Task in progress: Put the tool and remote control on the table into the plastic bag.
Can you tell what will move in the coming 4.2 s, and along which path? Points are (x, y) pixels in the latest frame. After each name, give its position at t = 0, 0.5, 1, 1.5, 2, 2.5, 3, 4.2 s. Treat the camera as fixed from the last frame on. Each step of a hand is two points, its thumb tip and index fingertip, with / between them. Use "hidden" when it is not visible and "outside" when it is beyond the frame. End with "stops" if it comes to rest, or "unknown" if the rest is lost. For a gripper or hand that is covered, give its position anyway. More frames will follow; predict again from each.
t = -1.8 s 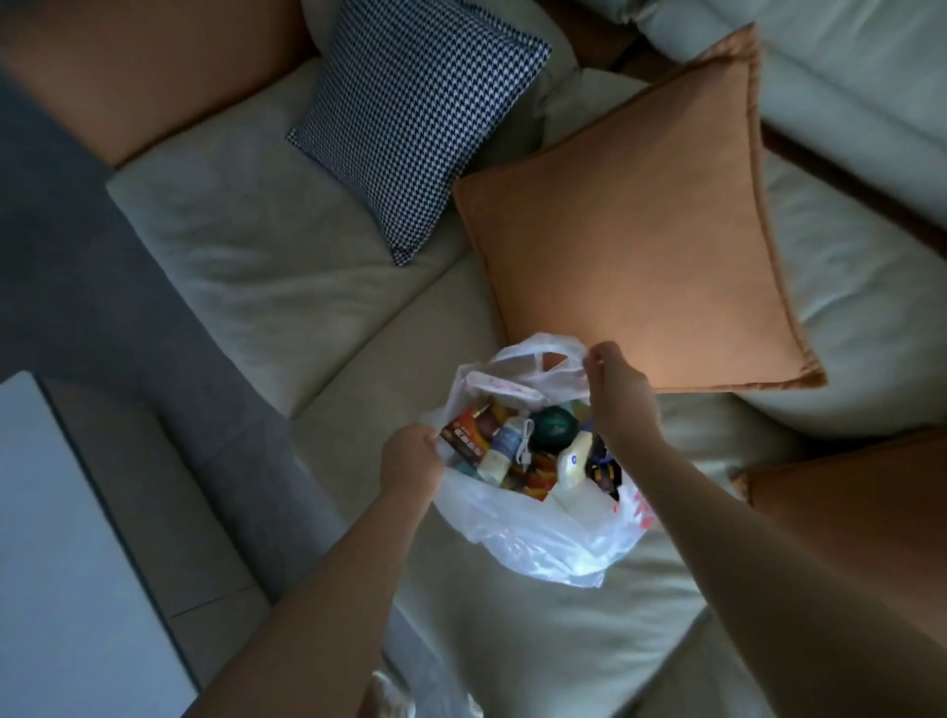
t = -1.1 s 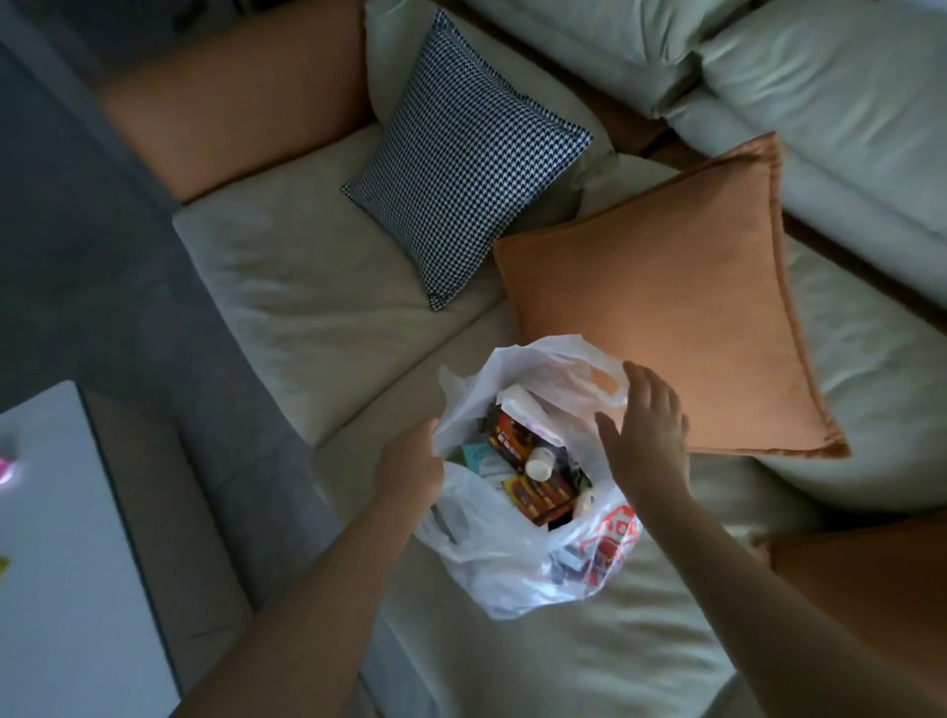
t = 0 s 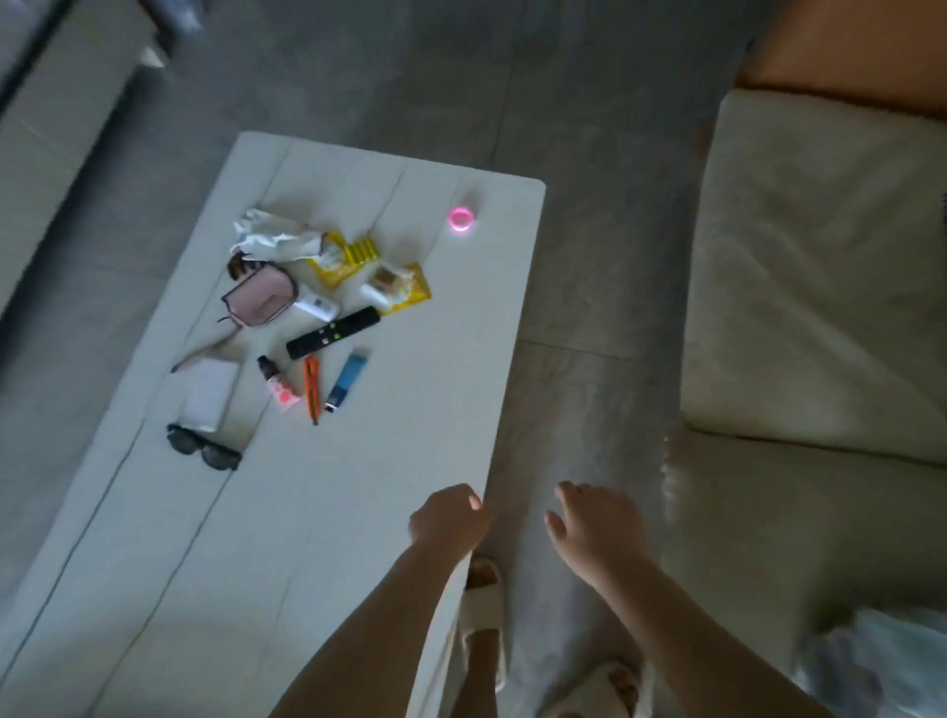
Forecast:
orange utility knife: (312, 388) (312, 388) (312, 388) (312, 374) (288, 374) (308, 396) (351, 351) outside
pink hand cream tube: (278, 383) (278, 383) (278, 383) (274, 382) (277, 376) (314, 394) (356, 359) outside
blue cream tube: (345, 380) (345, 380) (345, 380) (352, 382) (355, 349) (389, 369) (459, 351) outside
black remote control: (333, 332) (333, 332) (333, 332) (333, 332) (331, 336) (368, 352) (431, 332) outside
left hand: (491, 498)/(478, 500) (328, 461)/(328, 467) (302, 397)/(302, 392) (305, 393)/(295, 391) (292, 386)/(284, 399) (320, 410)/(313, 415) (336, 344)/(358, 381) outside
right hand: (543, 500)/(554, 486) (377, 437)/(390, 425) (348, 382)/(321, 366) (381, 381)/(366, 372) (378, 341)/(362, 326) (387, 378)/(394, 367) (434, 387)/(439, 377) outside

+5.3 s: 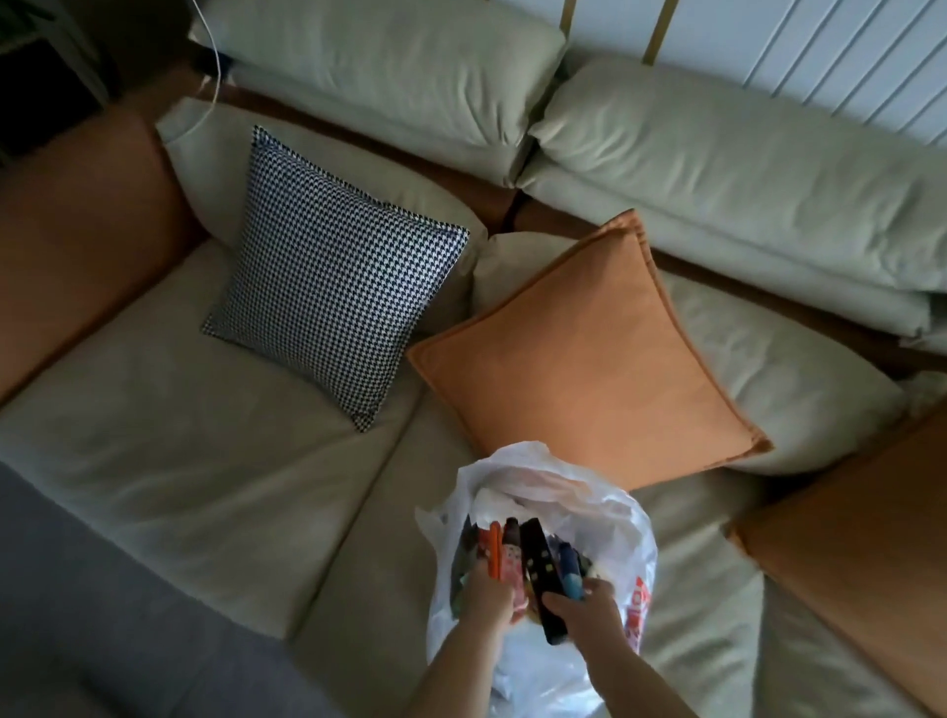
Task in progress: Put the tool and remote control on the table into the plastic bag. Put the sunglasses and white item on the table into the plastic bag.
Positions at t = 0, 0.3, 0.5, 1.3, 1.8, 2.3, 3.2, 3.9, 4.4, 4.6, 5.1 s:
orange utility knife: (494, 551) (515, 545) (503, 536) stops
pink hand cream tube: (512, 563) (494, 559) (499, 580) hidden hidden hidden hidden hidden hidden hidden hidden
blue cream tube: (570, 571) (557, 599) (575, 611) stops
black remote control: (543, 579) (541, 591) (552, 621) stops
left hand: (510, 570)/(506, 571) (518, 591)/(494, 552) (524, 612)/(511, 583) outside outside unknown
right hand: (544, 608)/(574, 596) (578, 595)/(593, 550) (596, 617)/(592, 588) outside outside outside outside outside outside outside outside

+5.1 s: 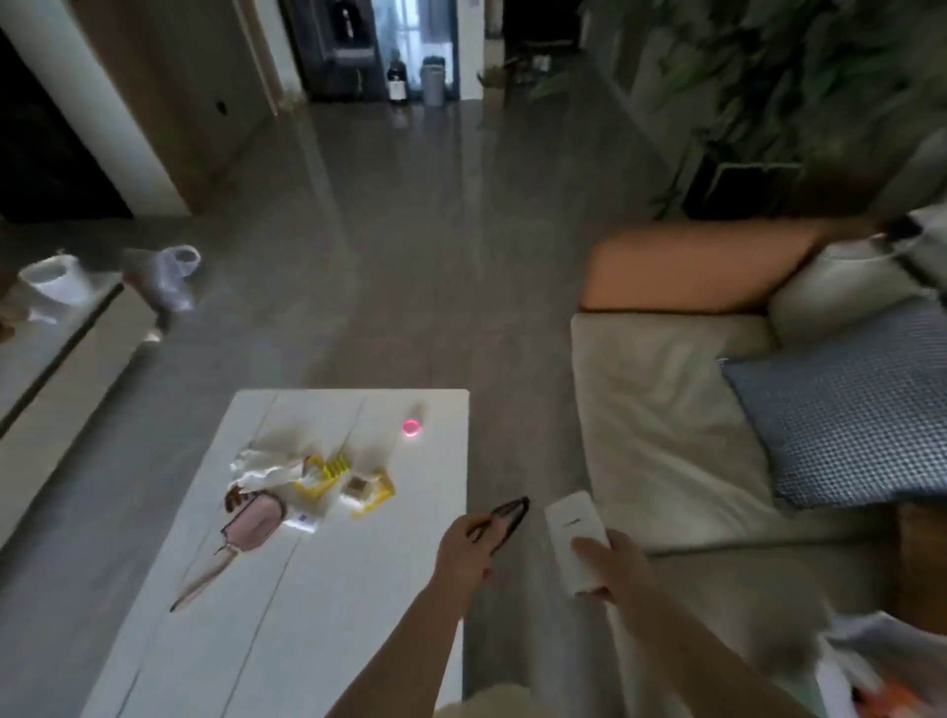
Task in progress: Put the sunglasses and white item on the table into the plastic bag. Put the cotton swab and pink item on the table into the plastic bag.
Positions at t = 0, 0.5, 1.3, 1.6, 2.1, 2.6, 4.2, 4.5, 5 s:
white plastic bag: (880, 674) (880, 674) (880, 674) (880, 674) outside outside outside outside hidden
black sunglasses: (500, 523) (742, 634) (859, 713) outside outside outside hidden hidden hidden
white power bank: (579, 542) outside outside outside outside outside outside hidden hidden
left hand: (503, 518)/(498, 517) (779, 660)/(781, 635) outside outside outside outside (777, 717)/(749, 716) (616, 641)/(594, 611) (411, 601)/(400, 604)
right hand: (573, 544)/(573, 541) outside outside outside outside outside outside/(825, 669) (668, 624)/(658, 604) (484, 573)/(485, 554)

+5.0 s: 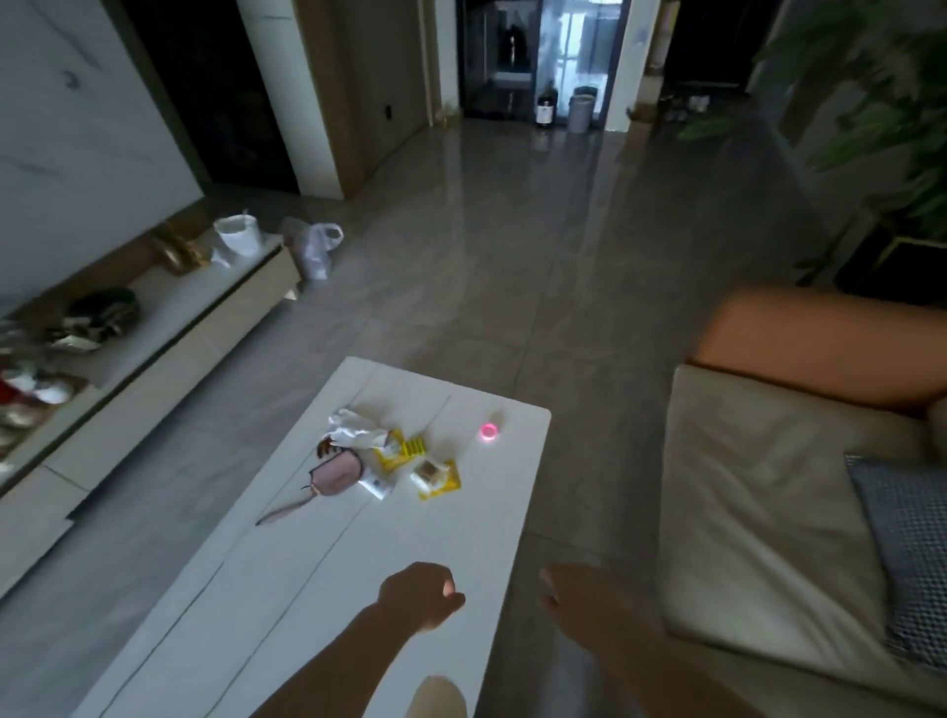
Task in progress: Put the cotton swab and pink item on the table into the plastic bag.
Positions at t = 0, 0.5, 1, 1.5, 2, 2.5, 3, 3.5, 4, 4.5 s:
clear pack of cotton swabs: (431, 474) (431, 474) (431, 474) (431, 474) (437, 480) (441, 488) (433, 507) (431, 497) (468, 458) (574, 482)
yellow sachet: (442, 483) (442, 483) (442, 483) (442, 483) (442, 483) (449, 480) (436, 492) (421, 482) (458, 440) (571, 444)
pink tape roll: (488, 431) (488, 431) (488, 431) (488, 431) (472, 448) (443, 451) (417, 463) (446, 465) (515, 440) (646, 497)
yellow battery pack: (413, 447) (413, 447) (413, 447) (413, 447) (413, 447) (413, 447) (407, 447) (442, 449) (510, 424) hidden
left hand: (465, 588)/(452, 588) (464, 484)/(457, 492) (457, 447)/(447, 448) (434, 461)/(413, 452) (434, 476)/(420, 473) (441, 481)/(435, 475) (429, 497)/(414, 493) (426, 487)/(417, 493) (467, 445)/(458, 452) (577, 472)/(568, 462)
right hand: (538, 589)/(542, 572) (516, 461)/(522, 460) (497, 426)/(493, 424) (482, 437)/(468, 423) (476, 456)/(473, 443) (439, 442)/(435, 444) (414, 454)/(403, 436) (438, 461)/(438, 447) (505, 435)/(506, 426) (640, 489)/(637, 482)

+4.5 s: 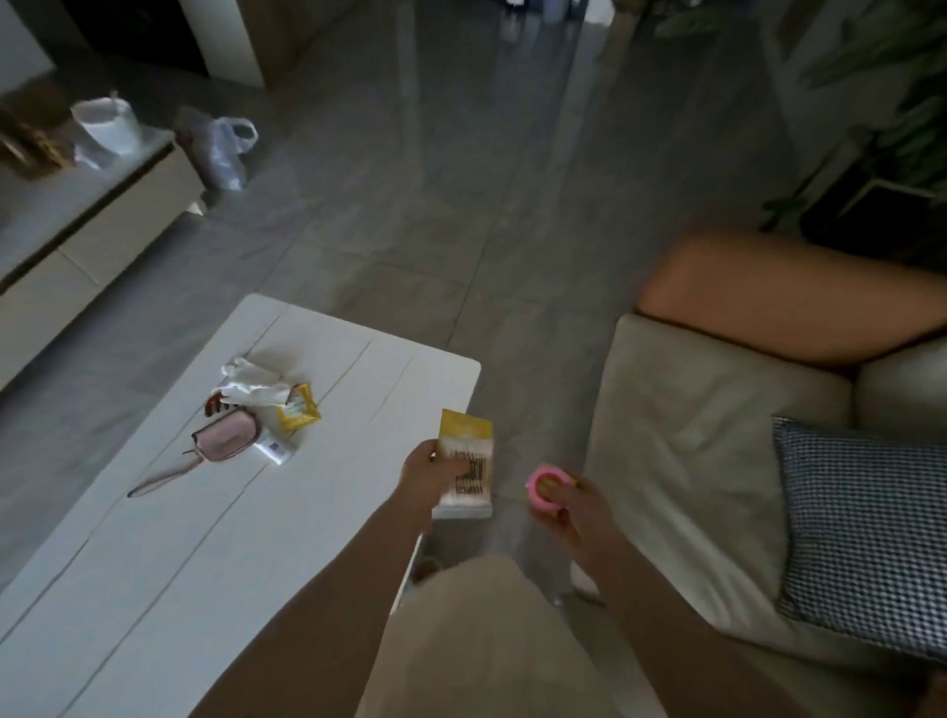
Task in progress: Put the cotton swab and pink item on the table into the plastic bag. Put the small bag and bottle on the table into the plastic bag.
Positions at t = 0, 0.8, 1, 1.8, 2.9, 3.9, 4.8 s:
clear pack of cotton swabs: (465, 477) outside outside outside hidden hidden hidden
yellow sachet: (466, 429) outside outside outside hidden hidden hidden
pink tape roll: (549, 489) outside outside outside hidden hidden hidden
left hand: (467, 467)/(459, 454) outside outside outside outside/(519, 704) (292, 510)/(296, 520) (230, 458)/(208, 447)
right hand: (540, 484)/(539, 474) outside outside outside outside (359, 468)/(367, 465) (282, 443)/(286, 436)

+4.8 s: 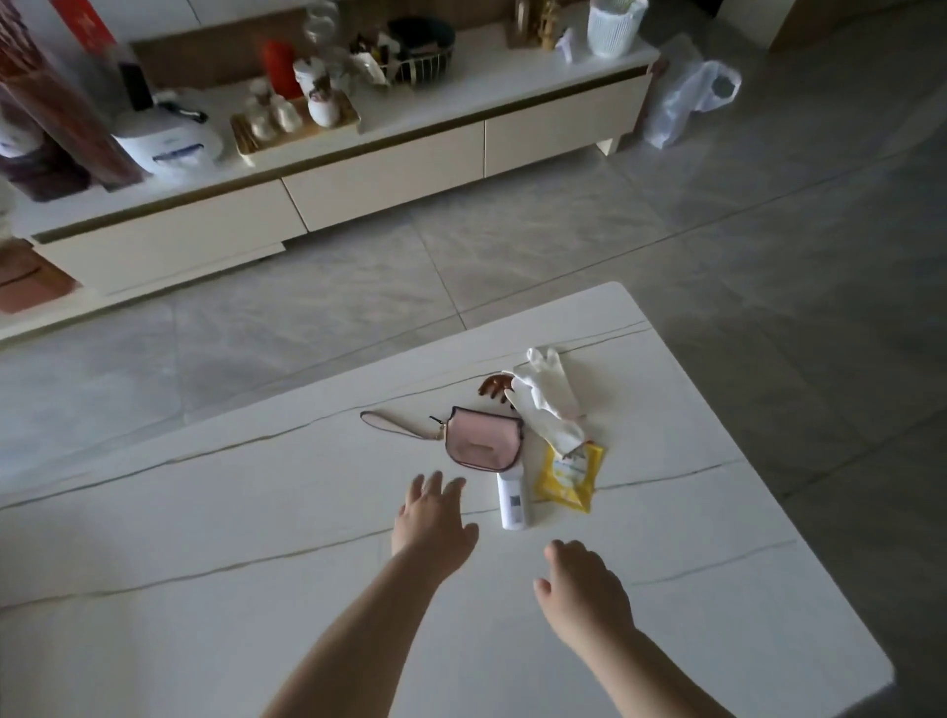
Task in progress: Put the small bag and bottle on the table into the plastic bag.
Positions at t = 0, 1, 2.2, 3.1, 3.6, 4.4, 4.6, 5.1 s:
small pink purse with strap: (482, 438) (498, 514) hidden hidden hidden hidden hidden hidden
small white and beige bottle: (512, 497) (563, 516) hidden hidden hidden hidden hidden hidden
left hand: (472, 516)/(460, 466) (489, 501)/(479, 516) unknown
right hand: (542, 564)/(551, 547) (571, 527)/(579, 534) unknown

